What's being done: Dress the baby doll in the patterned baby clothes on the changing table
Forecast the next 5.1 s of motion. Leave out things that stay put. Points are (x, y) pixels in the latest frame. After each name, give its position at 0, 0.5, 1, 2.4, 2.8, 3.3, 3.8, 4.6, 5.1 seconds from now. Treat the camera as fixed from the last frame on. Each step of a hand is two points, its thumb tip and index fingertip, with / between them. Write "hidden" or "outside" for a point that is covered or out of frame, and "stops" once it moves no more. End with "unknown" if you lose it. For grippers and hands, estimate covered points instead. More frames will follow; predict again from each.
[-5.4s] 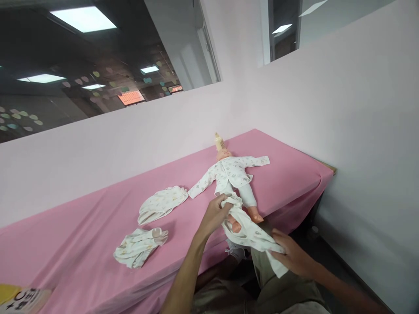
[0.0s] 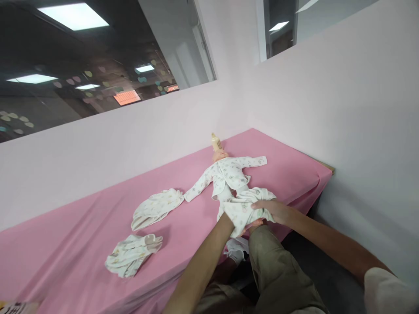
white patterned baby pants: (245, 209) (247, 210) (244, 224) (251, 217) (255, 209) (254, 209) (250, 205) (245, 201) (243, 209)
right hand: (250, 207)/(251, 210) (255, 197)/(249, 198) (237, 211)/(236, 211) (256, 204)/(254, 199) (254, 192)/(247, 193) (250, 195)/(251, 202) (247, 204)/(251, 208) (263, 197)/(259, 196) (251, 189)/(250, 189)

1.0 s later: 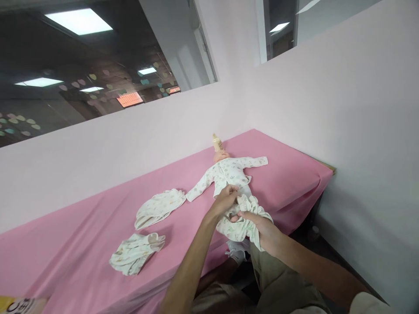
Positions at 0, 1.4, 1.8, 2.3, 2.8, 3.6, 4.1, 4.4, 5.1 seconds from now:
white patterned baby pants: (245, 222) (252, 216) (256, 209) (255, 209) (251, 204) (246, 201) (244, 208) (243, 208) (243, 201)
right hand: (239, 210)/(237, 210) (257, 203)/(255, 198) (255, 191)/(248, 193) (251, 194)/(252, 201) (248, 203)/(252, 207) (264, 197)/(260, 196) (252, 189)/(251, 189) (249, 187)/(250, 192) (242, 183)/(246, 185)

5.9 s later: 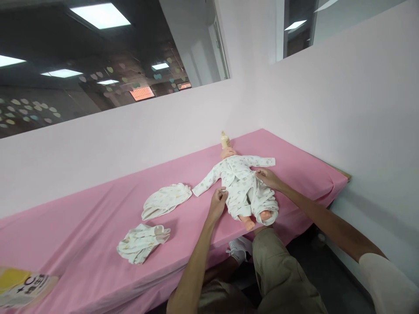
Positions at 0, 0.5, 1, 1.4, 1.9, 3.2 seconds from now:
left hand: (228, 191)/(226, 188) (222, 183)/(222, 182) unknown
right hand: (255, 174)/(257, 177) (252, 169)/(252, 171) (259, 182)/(257, 182) (255, 173)/(252, 174) (247, 158)/(249, 163) (253, 172)/(257, 174)

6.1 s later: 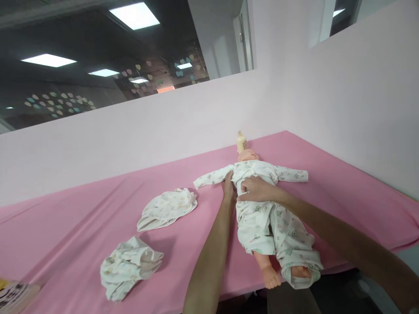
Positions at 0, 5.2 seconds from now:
white patterned baby pants: (272, 222) (261, 227)
left hand: (233, 171)/(233, 173) (221, 220)/(220, 213)
right hand: (238, 198)/(246, 196) (267, 267)/(267, 277)

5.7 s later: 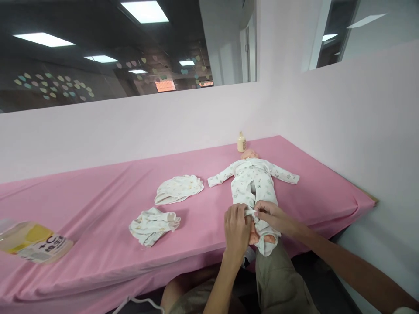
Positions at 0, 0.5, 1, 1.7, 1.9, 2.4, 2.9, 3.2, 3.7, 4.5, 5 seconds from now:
white patterned baby pants: (255, 199) (254, 199) (254, 200) (254, 204) (254, 202) (256, 200) (257, 200) (255, 211) stops
left hand: (243, 215)/(247, 208) (236, 217)/(242, 206) (234, 237)/(238, 221) (232, 237)/(236, 227) (231, 234)/(236, 228) (247, 197)/(244, 194) (259, 192)/(260, 188) (240, 170)/(235, 162) (234, 171)/(235, 170) (241, 175)/(242, 175) (246, 183)/(247, 187)
right hand: (255, 213)/(257, 217) (254, 213)/(255, 217) (252, 216)/(256, 223) (273, 236)/(274, 238) (276, 226)/(276, 230) unknown

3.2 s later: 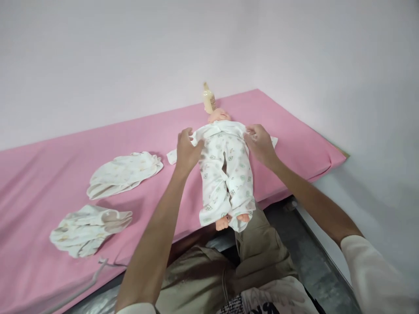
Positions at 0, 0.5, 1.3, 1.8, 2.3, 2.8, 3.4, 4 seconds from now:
white patterned baby shirt: (222, 131) (221, 130) (223, 136) (219, 141) stops
left hand: (202, 141)/(194, 130) (194, 142)/(197, 142) (203, 148)/(205, 148) (211, 158)/(213, 163) (193, 149)/(198, 151) (199, 151)/(199, 146) stops
right hand: (244, 134)/(243, 131) (242, 136)/(242, 135) (251, 148)/(256, 154) (228, 162)/(227, 166) (241, 137)/(239, 136) (233, 136)/(231, 130) (238, 135)/(236, 139) (238, 136)/(237, 140)

